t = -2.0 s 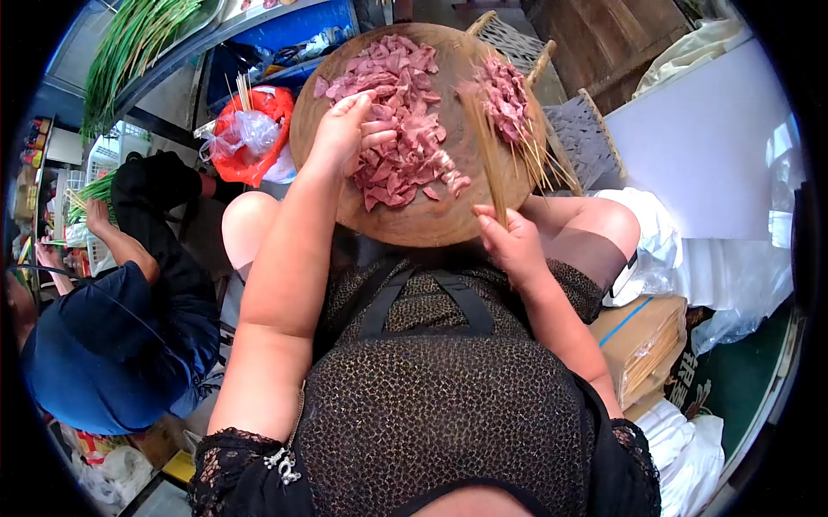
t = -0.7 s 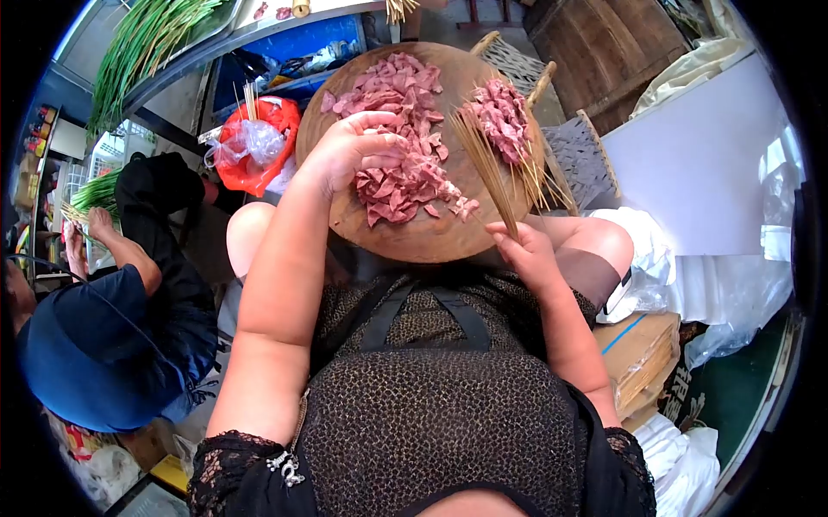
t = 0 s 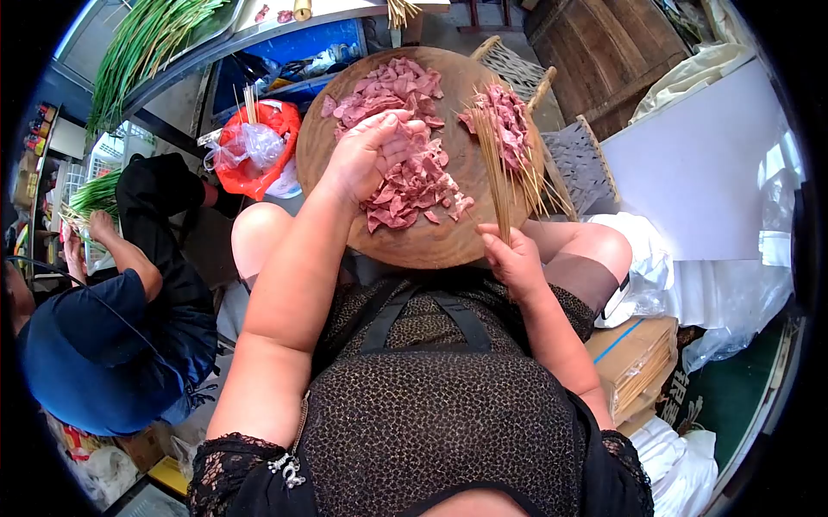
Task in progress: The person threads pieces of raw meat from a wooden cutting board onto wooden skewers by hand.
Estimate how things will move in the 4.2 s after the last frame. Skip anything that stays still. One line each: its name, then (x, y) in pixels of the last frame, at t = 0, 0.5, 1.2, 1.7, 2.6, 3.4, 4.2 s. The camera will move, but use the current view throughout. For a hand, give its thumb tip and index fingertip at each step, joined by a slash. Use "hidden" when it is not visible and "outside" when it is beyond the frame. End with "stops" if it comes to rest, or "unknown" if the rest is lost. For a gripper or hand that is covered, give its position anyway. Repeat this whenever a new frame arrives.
bundle of wooden skewers: (495, 185) (488, 180) (487, 176) (487, 179) (487, 178) (492, 180) (545, 200)
wooden skewer with meat pieces: (448, 191) (445, 189) (441, 167) (444, 162) (447, 168) (455, 169) (478, 164)
piece of raw meat: (402, 128) (409, 125) (429, 134) (433, 134) (440, 147) (442, 147) (454, 134)
left hand: (393, 120)/(408, 113) (403, 118)/(419, 112) (425, 129)/(441, 132) (429, 132)/(444, 135) (443, 149)/(456, 150) (466, 184)/(470, 167) (426, 159)/(444, 145)
right hand: (487, 236)/(479, 231) (477, 227)/(468, 220) (471, 217)/(462, 210) (469, 210)/(460, 203) (467, 208)/(462, 199) (472, 203)/(466, 195) (521, 235)/(516, 222)

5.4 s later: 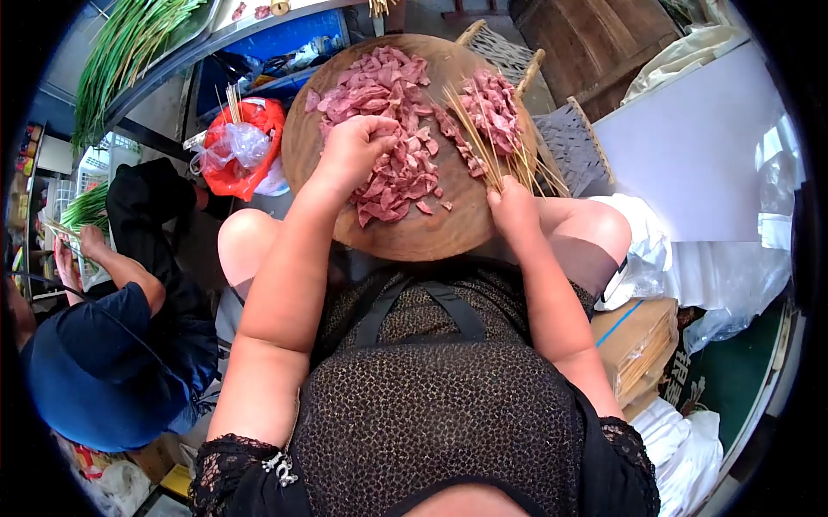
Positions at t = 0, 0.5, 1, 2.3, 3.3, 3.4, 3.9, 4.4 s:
bundle of wooden skewers: (481, 153) (488, 158) (464, 186) (463, 182) (455, 173) (451, 166) (477, 166) (465, 168)
bare wooden skewer: hidden hidden (428, 154) (421, 173) (391, 166) (381, 176) (213, 115) hidden
piece of raw meat: (388, 133) (368, 111) (361, 99) (359, 107) hidden hidden hidden hidden
left hand: (394, 139)/(393, 126) (359, 101)/(377, 111) (357, 102)/(357, 90) (372, 112)/(363, 92) (399, 195)/(405, 181) (361, 179)/(365, 171) (232, 123)/(230, 124) (245, 150)/(232, 158)
right hand: (492, 190)/(504, 191) (489, 185)/(502, 191) (462, 217)/(454, 215) (464, 221)/(451, 211) (451, 220)/(447, 210) (449, 207)/(443, 199) (471, 204)/(465, 200) (462, 210)/(455, 207)

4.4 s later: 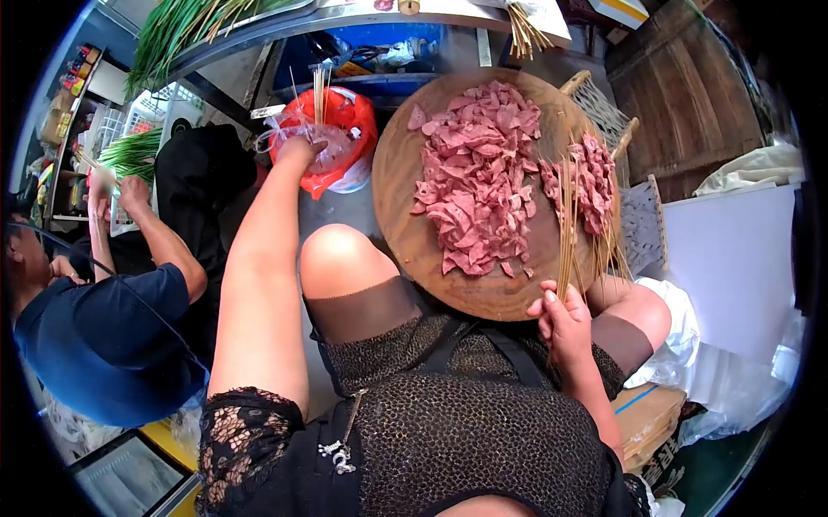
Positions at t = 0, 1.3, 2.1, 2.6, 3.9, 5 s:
bundle of wooden skewers: (565, 252) (550, 256) (569, 261) (568, 264) (573, 249) (582, 271)
wooden skewer with meat pieces: hidden (530, 236) (536, 235) (534, 235) (543, 221) (543, 240)
piece of raw meat: hidden (515, 160) (511, 162) (515, 171) (542, 223) hidden
left hand: (325, 145)/(308, 148) (513, 154)/(518, 151) (499, 149)/(518, 154) (516, 167)/(524, 161) (553, 226)/(561, 220) (534, 189)/(546, 185)
right hand: (551, 293)/(545, 286) (551, 293)/(533, 295) (552, 293)/(549, 281) (551, 294)/(548, 283) (555, 276)/(549, 264) (567, 300)/(563, 289)

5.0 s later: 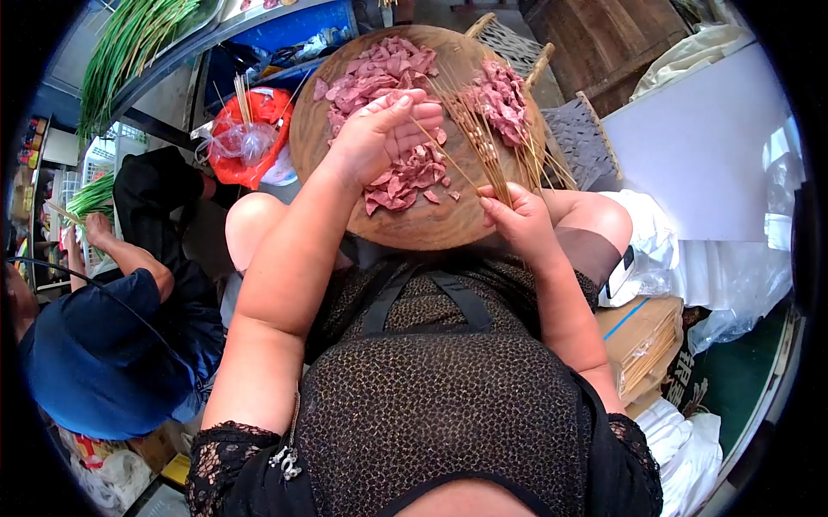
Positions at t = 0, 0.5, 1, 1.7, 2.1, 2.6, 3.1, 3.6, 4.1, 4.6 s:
bundle of wooden skewers: (492, 168) (490, 171) (486, 164) (505, 161) (488, 159) (506, 150) (480, 172) (479, 165) stops
wooden skewer with meat pieces: (441, 149) (440, 148) (438, 145) (450, 148) (449, 146) (465, 128) (429, 152) (428, 149) (430, 146) (431, 142)
piece of raw meat: (406, 100) (410, 99) (406, 96) (421, 119) (445, 137) (467, 135) hidden hidden hidden hidden
piece of raw meat: hidden hidden hidden hidden hidden (405, 165) (390, 106) (390, 93) (387, 89) (397, 97)
left hand: (406, 98)/(422, 96) (411, 98)/(430, 96) (394, 90)/(414, 88) (414, 106)/(434, 109) (453, 138)/(471, 141) (412, 177)/(401, 169) (383, 108)/(400, 104) (384, 94)/(402, 92) (378, 88)/(394, 86) (389, 95)/(402, 91)
right hand: (485, 200)/(480, 192) (477, 202)/(473, 195) (475, 199)/(469, 193) (495, 199)/(490, 193) (471, 175)/(464, 168) (490, 183)/(485, 176) (469, 202)/(464, 196) (469, 203)/(466, 198) (474, 200)/(471, 193) (468, 193)/(465, 186)

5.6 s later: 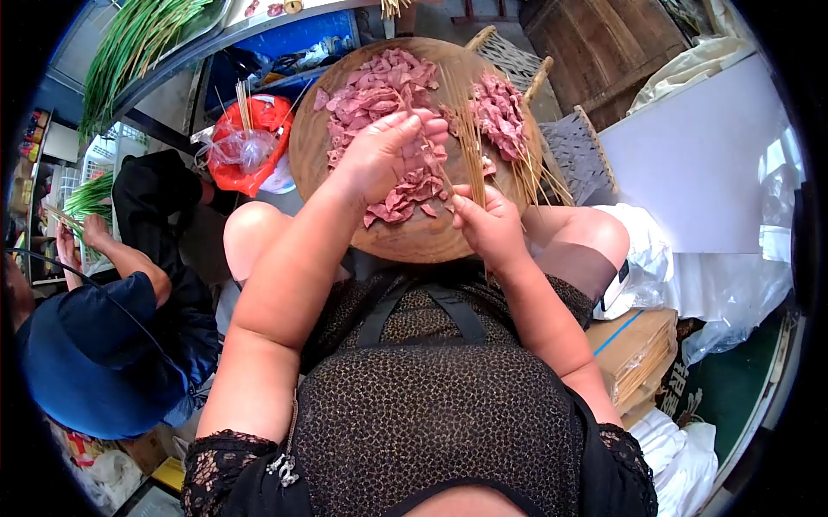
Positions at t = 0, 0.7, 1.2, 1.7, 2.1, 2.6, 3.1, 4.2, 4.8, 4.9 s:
bundle of wooden skewers: (472, 165) (502, 171) (478, 185) (480, 184) (481, 186) (483, 185) (500, 177) (482, 185) (471, 182) (472, 183)
wooden skewer with meat pieces: (431, 150) (461, 147) (429, 171) (433, 170) (434, 171) (434, 168) (455, 155) (431, 163) (420, 164) (421, 165)
piece of raw meat: (420, 129) (459, 131) hidden hidden hidden hidden hidden hidden hidden hidden
piece of raw meat: hidden (390, 168) (389, 119) (392, 126) (402, 129) (411, 136) (447, 139) hidden hidden hidden
piece of raw meat: hidden hidden hidden hidden hidden hidden (385, 135) (373, 115) (386, 112) (387, 113)
left hand: (414, 116)/(429, 114) (387, 171)/(394, 163) (382, 120)/(391, 113) (390, 116)/(398, 108) (399, 122)/(406, 116) (398, 121)/(411, 120) (388, 133)/(386, 130) (377, 119)/(380, 109) (381, 112)/(393, 109) (384, 113)/(394, 110)
right hand: (457, 197)/(451, 192) (486, 205)/(481, 197) (469, 221)/(464, 215) (471, 220)/(467, 215) (471, 221)/(468, 215) (471, 219)/(467, 212) (483, 208)/(479, 201) (470, 219)/(467, 213) (462, 220)/(458, 215) (462, 219)/(458, 214)

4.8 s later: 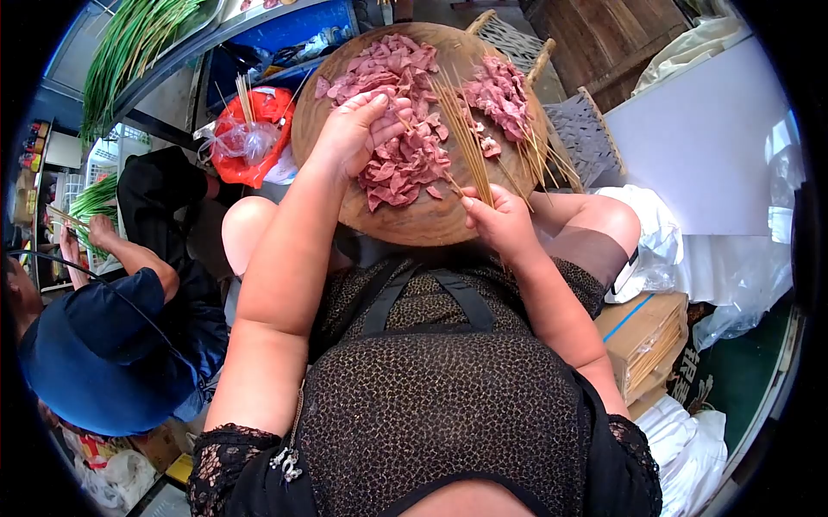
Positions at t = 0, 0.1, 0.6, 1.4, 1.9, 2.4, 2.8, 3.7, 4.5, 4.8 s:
bundle of wooden skewers: (475, 162) (476, 162) (477, 163) (482, 162) (487, 160) (456, 149) (444, 162) (507, 162) (476, 164) (476, 164)
wooden skewer with meat pieces: (423, 145) (423, 145) (428, 147) (434, 145) (437, 144) (415, 136) (400, 144) (459, 124) (421, 145) (421, 143)
piece of raw meat: (386, 94) (387, 95) (403, 103) (406, 99) (415, 111) (401, 101) (385, 113) (451, 106) hidden hidden
piece of raw meat: hidden hidden hidden hidden hidden hidden hidden (402, 136) (382, 81) (372, 82)
left hand: (381, 95)/(393, 91) (383, 96)/(394, 92) (397, 99)/(405, 98) (394, 95)/(414, 93) (404, 101)/(422, 106) (388, 88)/(406, 79) (381, 93)/(388, 96) (404, 142)/(404, 132) (381, 99)/(388, 70) (377, 81)/(389, 76)
right hand: (467, 200)/(463, 195) (467, 199)/(463, 194) (465, 197)/(462, 192) (471, 197)/(466, 191) (477, 195)/(472, 189) (447, 181)/(437, 175) (434, 199)/(426, 192) (490, 188)/(482, 181) (469, 208)/(461, 200) (471, 205)/(464, 197)

